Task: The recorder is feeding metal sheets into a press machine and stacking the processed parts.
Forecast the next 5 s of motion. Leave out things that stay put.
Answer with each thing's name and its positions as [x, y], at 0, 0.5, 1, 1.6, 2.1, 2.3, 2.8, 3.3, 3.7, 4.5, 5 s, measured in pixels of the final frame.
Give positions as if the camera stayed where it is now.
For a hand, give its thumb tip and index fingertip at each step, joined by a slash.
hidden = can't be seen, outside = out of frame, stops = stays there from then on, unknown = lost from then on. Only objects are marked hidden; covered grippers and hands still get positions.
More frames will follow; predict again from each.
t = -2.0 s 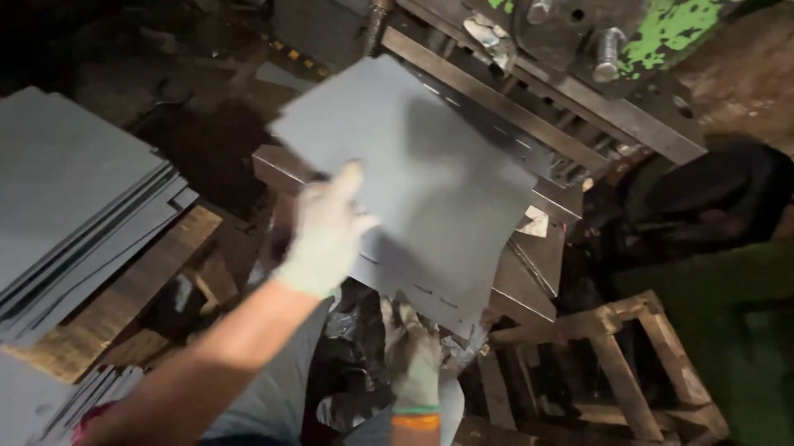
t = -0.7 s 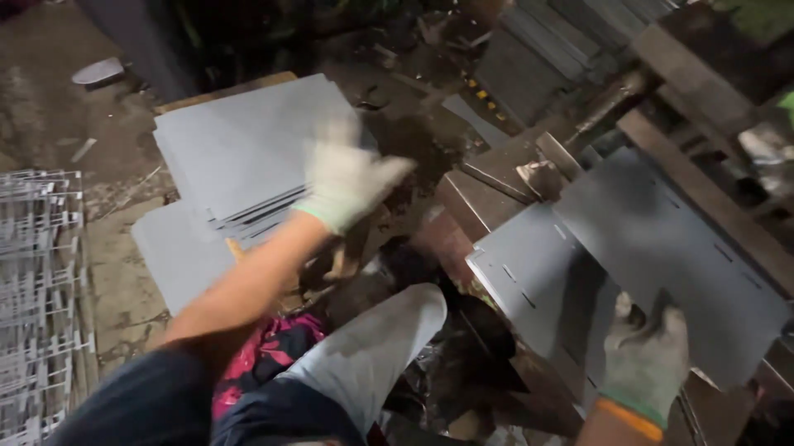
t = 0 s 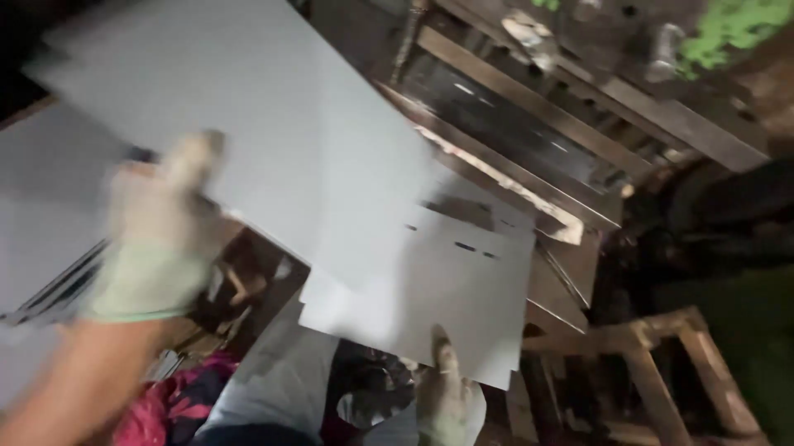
gray metal sheet: [416, 295] [426, 299] [426, 316] [388, 194] [503, 148] [502, 149] [501, 170] [529, 157] [449, 238] [434, 225] [434, 225]
gray metal sheet: [248, 130] [499, 144] [501, 162] [532, 157] [432, 285] [429, 287] [415, 316] [395, 208] [484, 138] [506, 153] [497, 161]
small blue sheet-lifting tool: hidden [442, 171] [447, 171] [450, 173] [453, 174] [453, 173] [453, 175] hidden hidden [455, 164] [389, 202]
left hand: [209, 137]/[216, 160] [479, 155]/[470, 164] [479, 156]/[468, 167] [347, 173]/[356, 193] [486, 163]/[479, 165] [487, 165]/[481, 169] [486, 165]/[475, 177] [346, 168]/[351, 193] [454, 151]/[446, 151] [490, 160]/[477, 162] [405, 205]/[407, 211]
right hand: [451, 347]/[444, 331] [431, 370]/[447, 353] [448, 378]/[470, 354] [539, 218]/[513, 197] [455, 357]/[452, 340] [446, 365]/[440, 347] [443, 384]/[458, 365] [543, 217]/[508, 202] [472, 296]/[460, 287] [467, 291]/[442, 287] [517, 193]/[498, 181]

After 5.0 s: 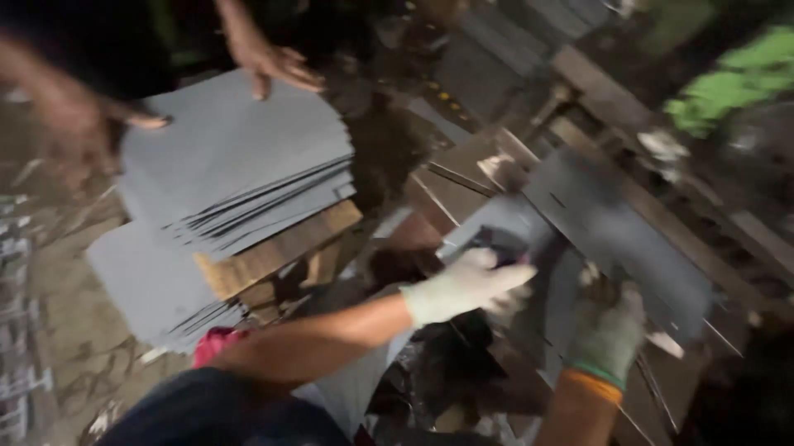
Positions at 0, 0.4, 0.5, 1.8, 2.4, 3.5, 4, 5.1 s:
gray metal sheet: [620, 242] [569, 295] [532, 299] [552, 300] stops
gray metal sheet: [233, 146] [233, 146] [223, 158] [630, 248] [638, 245] [527, 371] [500, 373] [589, 246]
gray metal sheet: hidden hidden hidden [269, 144] [269, 144] [597, 241] [622, 246] [541, 347]
small blue sheet-lifting tool: [499, 245] [270, 171] [289, 203] [549, 243] hidden [520, 234] [548, 242] hidden
left hand: [515, 253]/[513, 260] [312, 202]/[266, 167] [299, 226]/[281, 182] [590, 238]/[579, 242] [500, 204]/[495, 211] [558, 236]/[545, 237] [590, 241]/[574, 241] [552, 223]/[545, 232]
right hand: [629, 280]/[610, 261] [570, 354]/[561, 342] [530, 381]/[523, 365] [515, 376]/[479, 363] [674, 288]/[642, 264] [510, 427]/[518, 408] [487, 439]/[489, 413] [548, 381]/[532, 356]

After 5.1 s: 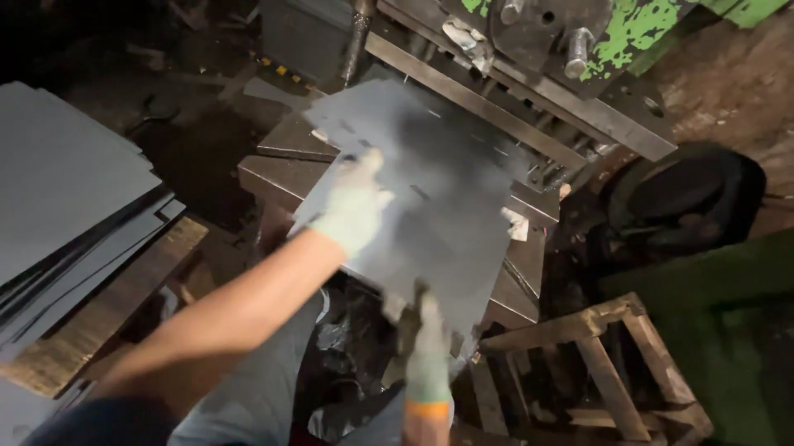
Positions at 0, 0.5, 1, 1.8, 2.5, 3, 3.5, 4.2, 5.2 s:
gray metal sheet: [409, 161] [453, 154] [455, 165] [390, 245] [397, 230] [397, 230] hidden hidden hidden
gray metal sheet: [416, 266] [359, 294] [382, 304] [440, 157] [443, 161] [458, 171] [410, 209] [385, 235] [385, 235]
gray metal sheet: [62, 180] [62, 180] [62, 180] [62, 180] [62, 180] [62, 180] outside [437, 154] [472, 170]
small blue sheet-lifting tool: hidden [409, 177] hidden hidden [399, 172] [143, 177] outside [387, 179] [65, 210]
left hand: [380, 154]/[379, 165] [442, 166]/[436, 172] [418, 218]/[397, 221] [416, 167]/[411, 168] [434, 167]/[427, 169] [212, 205]/[183, 213] outside [424, 169]/[418, 174] [188, 199]/[150, 190]
right hand: [431, 291]/[418, 277] [393, 364]/[390, 340] [430, 365]/[429, 342] [422, 305]/[410, 294] [427, 293]/[398, 299] [489, 194]/[462, 181] [438, 246]/[428, 234] [409, 299]/[403, 286] [496, 194]/[471, 186]

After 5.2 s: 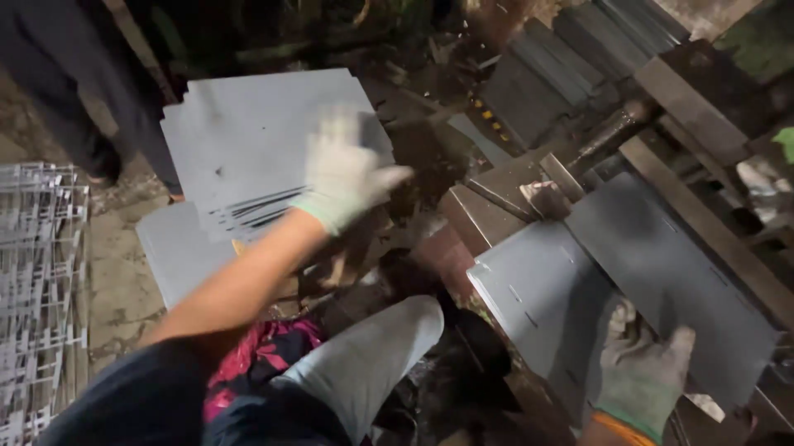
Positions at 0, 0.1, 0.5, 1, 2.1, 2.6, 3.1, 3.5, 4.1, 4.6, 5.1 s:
gray metal sheet: [670, 287] [665, 277] [646, 297] [579, 339] [520, 386] [496, 402] [527, 328] [592, 262] [657, 282] [655, 290] [689, 270]
gray metal sheet: [267, 139] [267, 139] [318, 129] [280, 146] [648, 274] [635, 273] [693, 313] [559, 374] [498, 377] [499, 384] [566, 268]
small blue sheet-lifting tool: [334, 165] [309, 155] [351, 152] [310, 195] [575, 267] [570, 262] [575, 267] [579, 270] [586, 276] stops
left hand: [413, 194]/[388, 175] [351, 192]/[323, 153] [350, 180]/[343, 165] [305, 195]/[303, 172] [627, 280]/[607, 274] [620, 276]/[596, 270] [520, 286]/[509, 301] [556, 243]/[548, 244] [636, 287]/[616, 282] [609, 310]/[590, 303] [513, 231]/[514, 237]
right hand: [693, 328]/[661, 304] [677, 315]/[653, 294] [639, 334]/[626, 322] [582, 384]/[575, 372] outside/[513, 428] outside [667, 394]/[623, 354] [565, 396]/[545, 374] outside/[484, 425] outside/[532, 445] [635, 358]/[605, 334]

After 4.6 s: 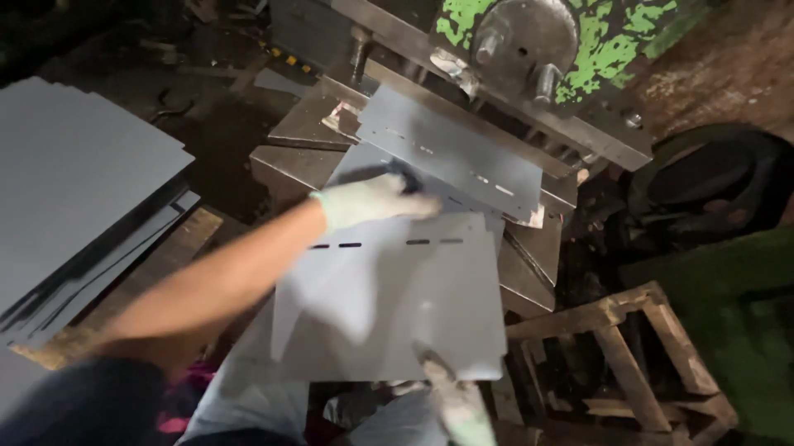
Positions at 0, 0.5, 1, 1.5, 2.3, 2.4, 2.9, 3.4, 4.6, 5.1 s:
gray metal sheet: [449, 155] [471, 128] [400, 234] [391, 224] [391, 224] [391, 224] hidden hidden hidden hidden
gray metal sheet: [391, 297] [371, 169] [450, 144] [444, 144] [471, 153] [453, 152] [360, 193] stops
gray metal sheet: [77, 183] [77, 183] [77, 183] [77, 183] [77, 183] [6, 199] [112, 128] [444, 155] [463, 158] [413, 236]
small blue sheet-lifting tool: [399, 176] [403, 172] [407, 170] [405, 167] [137, 160] [82, 210] [256, 192] [392, 177] [24, 240] outside
left hand: [424, 188]/[416, 192] [305, 160]/[315, 165] [441, 163]/[434, 166] [439, 161]/[434, 166] [221, 203]/[187, 198] [144, 231]/[98, 206] [29, 123]/[43, 124] [417, 166]/[413, 173] [110, 256]/[26, 223] outside
right hand: [444, 352]/[439, 327] [470, 216]/[447, 210] [423, 302]/[404, 295] [422, 291]/[401, 283] [491, 182]/[475, 177] [472, 195]/[460, 191] [425, 282]/[416, 262] [423, 304]/[412, 296] [482, 171]/[460, 157] [430, 274]/[433, 253]

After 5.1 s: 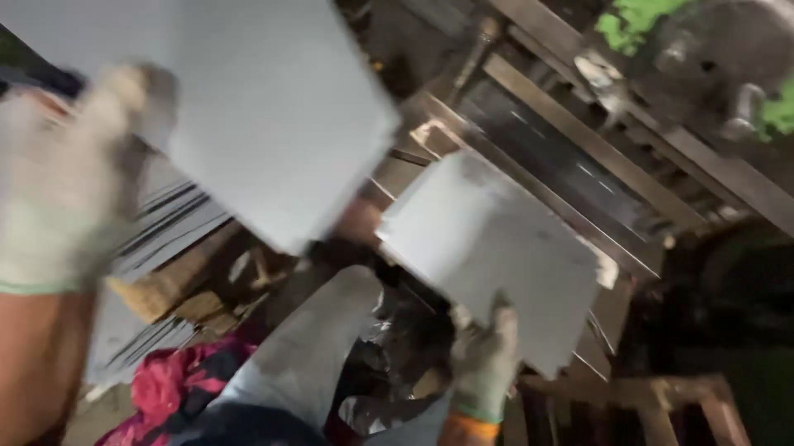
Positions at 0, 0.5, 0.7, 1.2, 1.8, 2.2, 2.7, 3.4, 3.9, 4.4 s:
gray metal sheet: [490, 260] [461, 312] [452, 308] [445, 328] [444, 219] [545, 191] [545, 194] [590, 215] [468, 282] [467, 279]
gray metal sheet: [211, 93] [570, 192] [572, 191] [568, 206] [617, 207] [479, 333] [463, 350] [535, 280] [591, 211] [593, 211]
small blue sheet-lifting tool: [50, 84] [492, 197] [490, 197] [493, 193] [496, 200] [498, 205] [503, 206] [506, 210] stops
left hand: [171, 99]/[181, 136] [529, 196]/[517, 202] [530, 194]/[517, 201] [531, 197]/[511, 203] [429, 191]/[429, 211] [534, 202]/[525, 203] [544, 210]/[528, 210] [425, 207]/[423, 226] [536, 206]/[525, 205] [548, 209]/[530, 210]
right hand: [510, 304]/[511, 283] [473, 380]/[470, 360] [449, 393]/[469, 371] [450, 408]/[471, 388] [586, 258]/[555, 240] [471, 394]/[486, 374] [451, 415]/[451, 389] [597, 270]/[562, 256] [485, 361]/[469, 342] [487, 362]/[472, 341]

